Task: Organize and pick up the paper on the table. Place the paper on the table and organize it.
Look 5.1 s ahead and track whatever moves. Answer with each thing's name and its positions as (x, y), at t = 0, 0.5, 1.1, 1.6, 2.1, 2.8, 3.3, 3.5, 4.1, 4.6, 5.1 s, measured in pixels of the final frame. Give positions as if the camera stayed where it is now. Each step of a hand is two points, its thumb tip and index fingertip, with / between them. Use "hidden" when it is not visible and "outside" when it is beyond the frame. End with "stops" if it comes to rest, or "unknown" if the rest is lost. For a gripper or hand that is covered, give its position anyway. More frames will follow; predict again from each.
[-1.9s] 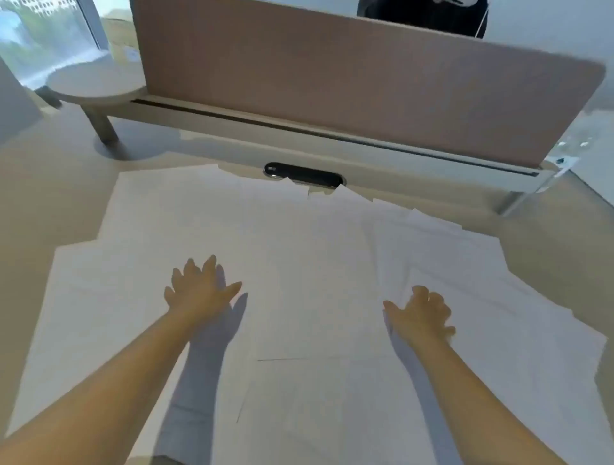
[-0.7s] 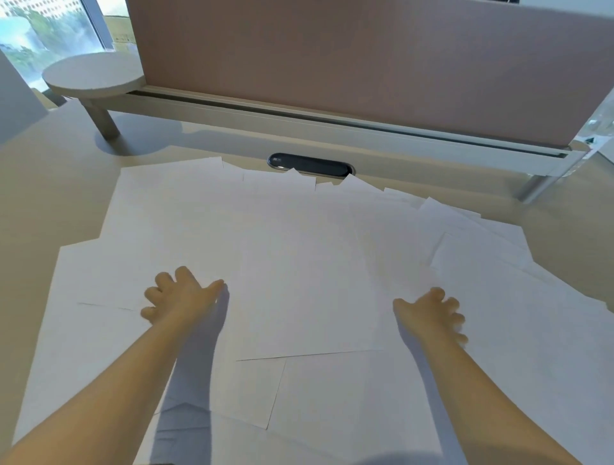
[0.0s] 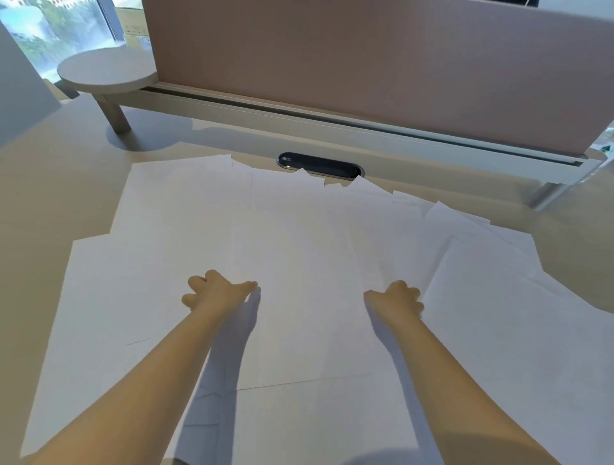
stack of white paper sheets: (312, 302) (321, 287) (278, 280) (278, 278) (283, 290) (239, 231) (176, 78) (194, 123) (231, 201) (242, 183) (251, 194)
left hand: (251, 279)/(213, 281) (277, 299)/(264, 300) (200, 264)/(168, 263) (202, 251)/(167, 245) (235, 279)/(202, 283) (176, 271)/(181, 262) (94, 128)/(91, 91) (100, 133)/(82, 92) (171, 189)/(154, 164) (189, 209)/(178, 194) (201, 215)/(188, 197)
right hand: (373, 297)/(388, 294) (367, 289)/(385, 271) (348, 266)/(376, 250) (333, 254)/(355, 241) (328, 279)/(346, 265) (296, 254)/(312, 244) (259, 119)/(261, 111) (257, 119)/(264, 101) (278, 177)/(282, 153) (289, 188)/(292, 179) (288, 211)/(293, 196)

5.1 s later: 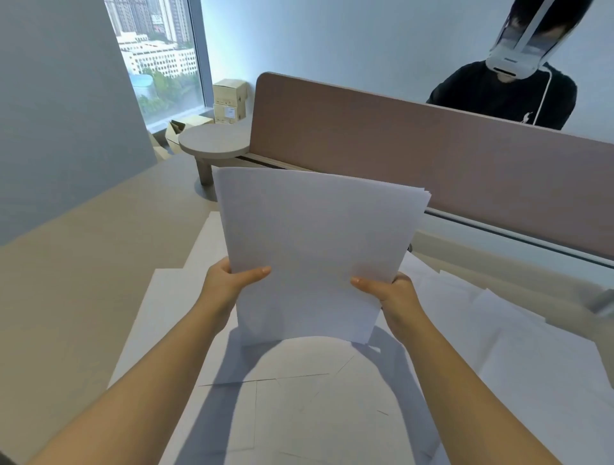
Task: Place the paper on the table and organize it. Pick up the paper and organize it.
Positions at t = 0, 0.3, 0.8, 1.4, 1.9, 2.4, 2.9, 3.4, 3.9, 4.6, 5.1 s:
stack of white paper sheets: (315, 257) (319, 259) (224, 256) (120, 276) (103, 272) stops
stack of white paper sheets: hidden hidden hidden hidden hidden (243, 310) (265, 310) (273, 317) (271, 323) (260, 296) (250, 305)
left hand: (275, 271)/(266, 253) (284, 290)/(277, 270) (154, 266)/(163, 256) (51, 274)/(50, 264) (135, 283)/(135, 272) (201, 317)/(177, 297) (216, 307)/(186, 284) (217, 307)/(188, 298) (215, 322)/(198, 323) (226, 265)/(213, 264) (219, 278)/(198, 258)
right hand: (347, 278)/(354, 266) (354, 282)/(358, 269) (265, 255)/(259, 245) (164, 278)/(161, 278) (229, 285)/(241, 276) (271, 329)/(298, 301) (317, 319)/(348, 303) (334, 322)/(366, 314) (321, 338)/(331, 336) (310, 283)/(331, 274) (298, 302)/(317, 299)

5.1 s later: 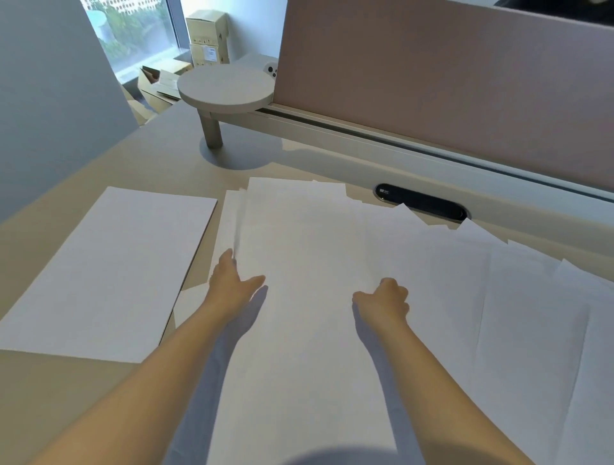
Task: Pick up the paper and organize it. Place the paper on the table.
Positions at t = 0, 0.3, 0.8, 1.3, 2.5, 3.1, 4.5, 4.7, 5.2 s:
stack of white paper sheets: (302, 302) (301, 314) (314, 294) (344, 248) (340, 191) (343, 189) (339, 224) (336, 223) (334, 221)
left hand: (262, 273)/(228, 248) (235, 298)/(212, 281) (256, 323)/(231, 331) (287, 258)/(290, 246) (291, 169)/(283, 146) (305, 222)/(296, 194) (248, 67)/(261, 88) (294, 147)/(272, 123) (287, 203)/(278, 173)
right hand: (360, 295)/(378, 288) (352, 323)/(361, 314) (372, 311)/(362, 300) (408, 282)/(398, 257) (414, 172)/(432, 145) (402, 188)/(413, 166) (412, 166)/(429, 134) (422, 146)/(440, 130) (489, 72)/(455, 112)

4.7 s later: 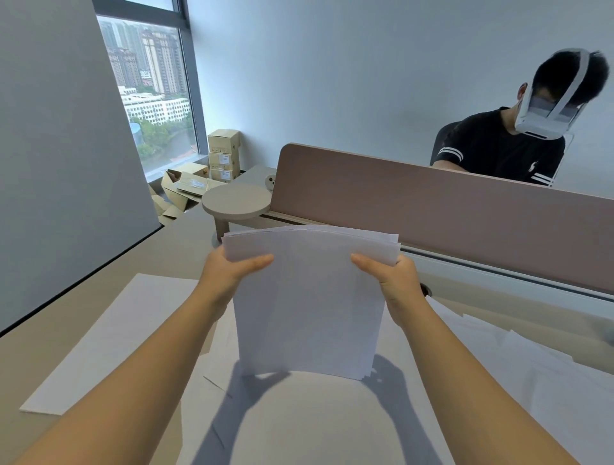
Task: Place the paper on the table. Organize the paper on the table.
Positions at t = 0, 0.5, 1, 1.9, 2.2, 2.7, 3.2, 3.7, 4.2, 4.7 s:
stack of white paper sheets: (309, 299) (309, 298) (316, 291) (171, 338) (154, 347) (133, 342) stops
stack of white paper sheets: hidden hidden hidden hidden hidden hidden (321, 410) (307, 399) (316, 393) (330, 391)
left hand: (275, 254)/(264, 239) (273, 286)/(268, 265) (282, 314)/(278, 293) (102, 337)/(108, 330) (80, 351)/(76, 335) (188, 339)/(188, 332) (273, 381)/(258, 365) (262, 380)/(253, 380) (274, 351)/(255, 348) (275, 377)/(280, 368)
right hand: (349, 252)/(357, 244) (373, 218)/(365, 234) (347, 305)/(354, 291) (213, 340)/(213, 329) (189, 347)/(189, 340) (280, 344)/(283, 342) (359, 410)/(385, 385) (363, 392)/(366, 402) (389, 396)/(415, 390) (372, 397)/(389, 380)

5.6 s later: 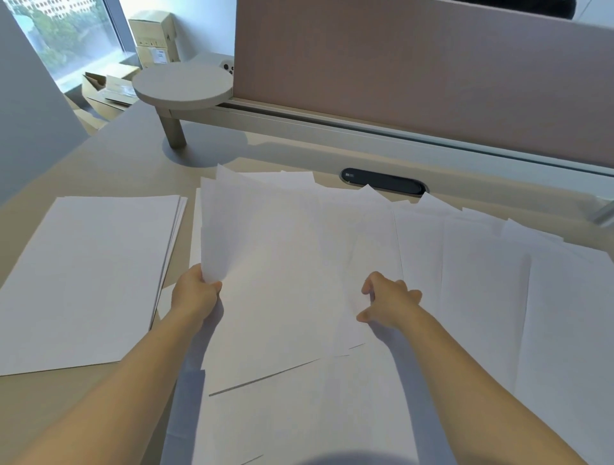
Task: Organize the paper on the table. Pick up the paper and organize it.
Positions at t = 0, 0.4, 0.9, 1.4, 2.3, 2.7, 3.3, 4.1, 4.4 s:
stack of white paper sheets: (283, 283) (283, 286) (295, 305) (301, 290) (397, 279) (503, 320) (506, 334) (537, 346) (538, 334)
left hand: (213, 281)/(212, 269) (214, 280)/(213, 269) (225, 297)/(229, 285) (227, 290)/(222, 281) (335, 265)/(331, 271) (439, 294)/(441, 301) (460, 294)/(423, 267) (507, 334)/(480, 324) (478, 332)/(479, 329)
right hand: (354, 312)/(363, 293) (358, 331)/(361, 290) (391, 273)/(387, 281) (379, 280)/(395, 264) (448, 277)/(441, 257) (556, 316)/(558, 310) (562, 314)/(570, 304) (594, 342)/(590, 333) (610, 341)/outside

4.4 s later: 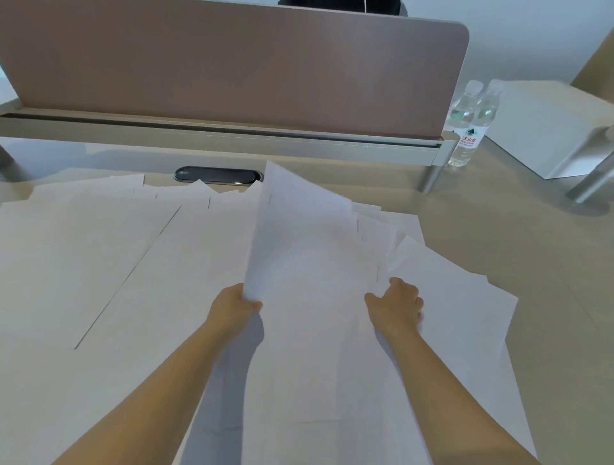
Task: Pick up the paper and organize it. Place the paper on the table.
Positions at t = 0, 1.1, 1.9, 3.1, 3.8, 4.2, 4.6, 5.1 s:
stack of white paper sheets: (315, 297) (136, 179) (161, 215) (165, 195) (198, 179) (199, 181) (216, 188) (204, 191)
left hand: (257, 305)/(261, 302) (51, 160)/(29, 129) (91, 193)/(82, 172) (114, 209)/(114, 193) (151, 207)/(150, 186) (131, 135)/(126, 110) (165, 203)/(175, 185) (163, 193)/(162, 169)
right hand: (372, 293)/(390, 281) (211, 168)/(217, 151) (215, 183)/(218, 166) (220, 133)/(227, 114) (243, 179)/(245, 157) (244, 136)/(246, 117) (250, 195)/(259, 175) (286, 66)/(283, 101)

